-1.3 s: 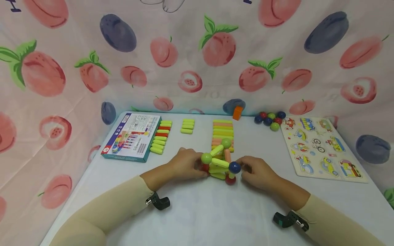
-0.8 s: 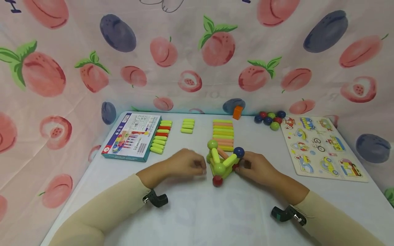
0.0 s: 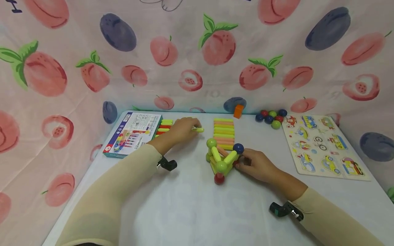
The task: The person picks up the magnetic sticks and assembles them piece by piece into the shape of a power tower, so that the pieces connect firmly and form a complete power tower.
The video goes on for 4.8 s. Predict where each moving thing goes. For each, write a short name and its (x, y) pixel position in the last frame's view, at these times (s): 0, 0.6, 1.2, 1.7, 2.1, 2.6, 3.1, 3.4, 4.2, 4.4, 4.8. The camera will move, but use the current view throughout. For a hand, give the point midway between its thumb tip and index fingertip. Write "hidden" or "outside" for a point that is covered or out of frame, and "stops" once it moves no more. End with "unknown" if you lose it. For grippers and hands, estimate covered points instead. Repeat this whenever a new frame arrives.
short lime-green magnetic stick: (198, 130) (227, 146) (224, 146) (221, 147) (221, 147) (220, 147) (221, 148) (220, 147) (216, 155) stops
short lime-green magnetic stick: (189, 126) (189, 126) (189, 126) (189, 126) (189, 126) (208, 130) (207, 138) (207, 138) (205, 156) (212, 163) (214, 163)
left hand: (202, 131) (229, 149) (210, 156) (207, 158) (192, 129) (210, 129) (209, 138) (205, 142) (208, 171) unknown
right hand: (236, 162) (241, 156) (238, 163) (237, 159) (235, 161) (235, 161) (234, 163) (232, 163) (232, 179) (234, 171) (235, 165)

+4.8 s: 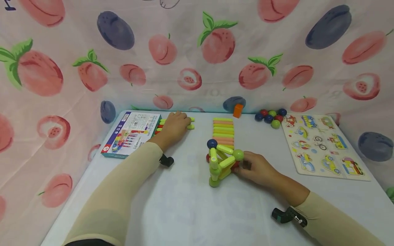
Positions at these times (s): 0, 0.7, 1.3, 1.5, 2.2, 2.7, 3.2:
short lime-green magnetic stick: (191, 126) (214, 136) (207, 138) (207, 137) (211, 141) (211, 143) (206, 141)
short lime-green magnetic stick: (192, 120) (192, 120) (192, 121) (219, 120) (235, 142) stops
left hand: (191, 126) (214, 136) (196, 121) (219, 122) (238, 138) (214, 146) (209, 147)
right hand: (234, 165) (234, 165) (230, 164) (230, 163) (232, 162) (234, 144) (236, 147)

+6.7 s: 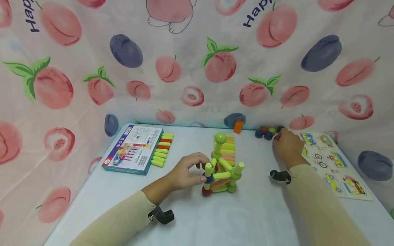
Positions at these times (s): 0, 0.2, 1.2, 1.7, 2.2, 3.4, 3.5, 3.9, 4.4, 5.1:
magnetic stick-and-ball tower: (221, 174) (221, 173) (224, 175) (225, 175) (229, 181) (231, 180) (231, 180) (222, 177) (207, 172) (207, 172)
short lime-green magnetic stick: (222, 176) (222, 176) (231, 173) (235, 172) (236, 173) (236, 174) (236, 174) (226, 170) (210, 163) (210, 163)
short lime-green magnetic stick: (239, 169) (239, 169) (234, 157) (232, 153) (225, 158) (228, 158) (228, 157) (216, 155) (201, 150) (201, 149)
short lime-green magnetic stick: (209, 169) (208, 170) (232, 176) (243, 178) (251, 176) (250, 179) (250, 179) (240, 174) (223, 166) (223, 166)
short lime-green magnetic stick: (218, 148) (218, 148) (213, 161) (211, 167) (219, 182) (218, 182) (219, 182) (210, 180) (193, 172) (194, 172)
green magnetic ball: (220, 139) (220, 139) (214, 151) (212, 156) (219, 171) (219, 171) (219, 171) (210, 169) (192, 162) (193, 161)
red magnetic ball: (276, 137) (272, 129) (246, 138) (232, 142) (226, 147) (230, 148) (230, 147) (218, 145) (201, 139) (202, 139)
dark blue magnetic ball: (268, 135) (268, 135) (268, 135) (268, 135) (268, 134) (255, 169) (255, 170) (243, 164) (225, 156) (225, 157)
left hand: (210, 172) (210, 174) (212, 149) (211, 174) (215, 158) (229, 156) (229, 158) (217, 157) (203, 152) (205, 150)
right hand: (278, 140) (265, 130) unknown

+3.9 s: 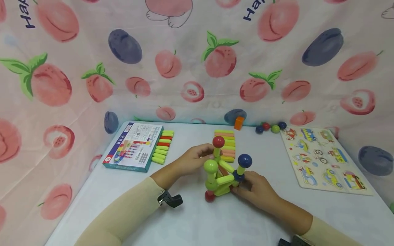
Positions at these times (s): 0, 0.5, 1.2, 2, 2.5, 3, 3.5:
magnetic stick-and-ball tower: (223, 174) (208, 169) (208, 168) (209, 168) (212, 170) (221, 174) (222, 173)
short lime-green magnetic stick: (227, 167) (211, 160) (211, 160) (211, 161) hidden hidden hidden
short lime-green magnetic stick: (217, 152) (201, 146) (202, 146) (202, 145) (198, 153) (208, 176) (208, 176)
short lime-green magnetic stick: (241, 170) (224, 162) (224, 163) (224, 165) (229, 154) (219, 149) (218, 150)
short lime-green magnetic stick: (211, 177) (194, 169) (195, 169) (194, 169) (212, 178) (239, 172) (239, 171)
green magnetic ball: (211, 166) (193, 159) (194, 158) (192, 159) (211, 167) (243, 164) (242, 164)
red magnetic ball: (219, 141) (202, 136) (203, 136) (203, 135) (198, 142) (207, 165) (207, 165)
dark blue magnetic ball: (244, 161) (226, 153) (226, 153) (227, 156) (233, 145) (221, 139) (220, 140)
long yellow magnetic stick: hidden hidden (227, 140) (213, 152) (212, 152) (214, 163) (215, 162)
long pink magnetic stick: (224, 155) (224, 155) (224, 155) hidden hidden hidden (231, 159)
left hand: (218, 154) (204, 149) (206, 147) (204, 149) (199, 160) (207, 173) (220, 149)
right hand: (231, 183) (226, 165) (227, 151) (223, 159) (223, 173) (223, 158) (232, 160)

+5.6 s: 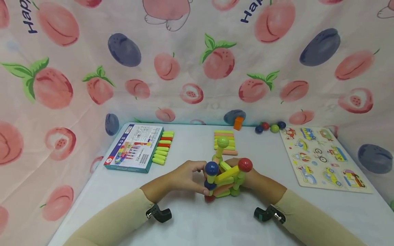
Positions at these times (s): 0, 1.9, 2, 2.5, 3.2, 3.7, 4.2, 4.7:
short lime-green magnetic stick: (211, 179) (211, 179) (210, 179) (212, 179) (230, 173) stops
short lime-green magnetic stick: (220, 151) (217, 151) (218, 151) (216, 151) (211, 150) stops
green magnetic ball: (222, 142) (219, 142) (219, 142) (217, 142) (212, 141) stops
red magnetic ball: (245, 165) (245, 163) (245, 163) (245, 161) (244, 141) stops
dark blue magnetic ball: (211, 168) (212, 168) (212, 168) (213, 168) (232, 163) stops
long yellow magnetic stick: (227, 174) (227, 174) (227, 174) (227, 173) (239, 153) stops
short lime-green magnetic stick: (159, 161) (159, 161) (159, 161) (159, 161) (162, 161) (202, 130) (233, 139) (228, 140)
left hand: (211, 181) (218, 154) (218, 156) (216, 156) (166, 160) (201, 135) (230, 138) (201, 126)

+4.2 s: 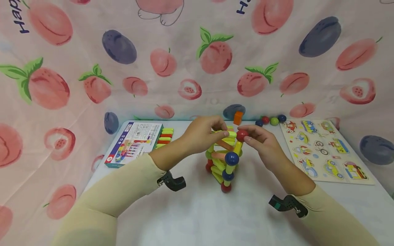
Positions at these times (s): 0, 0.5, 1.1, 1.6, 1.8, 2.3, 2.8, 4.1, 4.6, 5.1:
magnetic stick-and-ball tower: (225, 162) (225, 162) (225, 161) (222, 166) (220, 165) (221, 165) (220, 165) (227, 170) stops
short lime-green magnetic stick: (230, 169) (230, 169) (230, 169) (212, 173) (209, 173) (210, 174) (209, 174) (243, 167) stops
short lime-green magnetic stick: (210, 146) (211, 146) (211, 146) (209, 145) hidden hidden hidden (214, 178) stops
green magnetic ball: (211, 136) (211, 136) (211, 136) (210, 136) (209, 135) (209, 136) (208, 136) (214, 168) stops
red magnetic ball: (243, 135) (242, 136) (242, 135) (239, 148) (237, 150) (237, 149) (237, 150) (219, 140) stops
dark blue magnetic ball: (231, 159) (232, 159) (232, 158) (213, 163) (210, 162) (211, 164) (211, 164) (245, 157) stops
long yellow magnetic stick: (238, 148) (237, 148) (237, 148) (227, 161) (224, 163) (224, 163) (224, 164) (227, 152) stops
long pink magnetic stick: (219, 155) (219, 155) (219, 155) hidden hidden hidden hidden (228, 172) stops
long pink magnetic stick: (226, 145) (225, 145) (225, 145) (222, 150) (220, 150) (221, 150) (221, 151) hidden hidden hidden
short lime-green magnetic stick: (230, 135) (226, 136) (226, 136) (224, 142) (223, 142) (223, 143) (222, 143) (217, 153) stops
short lime-green magnetic stick: hidden hidden (163, 155) (192, 144) (205, 148) (208, 148) (210, 152) (230, 162) stops
short lime-green magnetic stick: (158, 153) (158, 153) (158, 153) (158, 153) (158, 153) (158, 153) (158, 153) (158, 153) (162, 154) (207, 129)
left hand: (229, 134) (199, 123) (165, 156) (194, 142) (206, 145) (206, 145) (211, 146) (215, 191) (165, 156) (210, 130)
right hand: (242, 132) (246, 138) (240, 150) (236, 165) (235, 167) stops

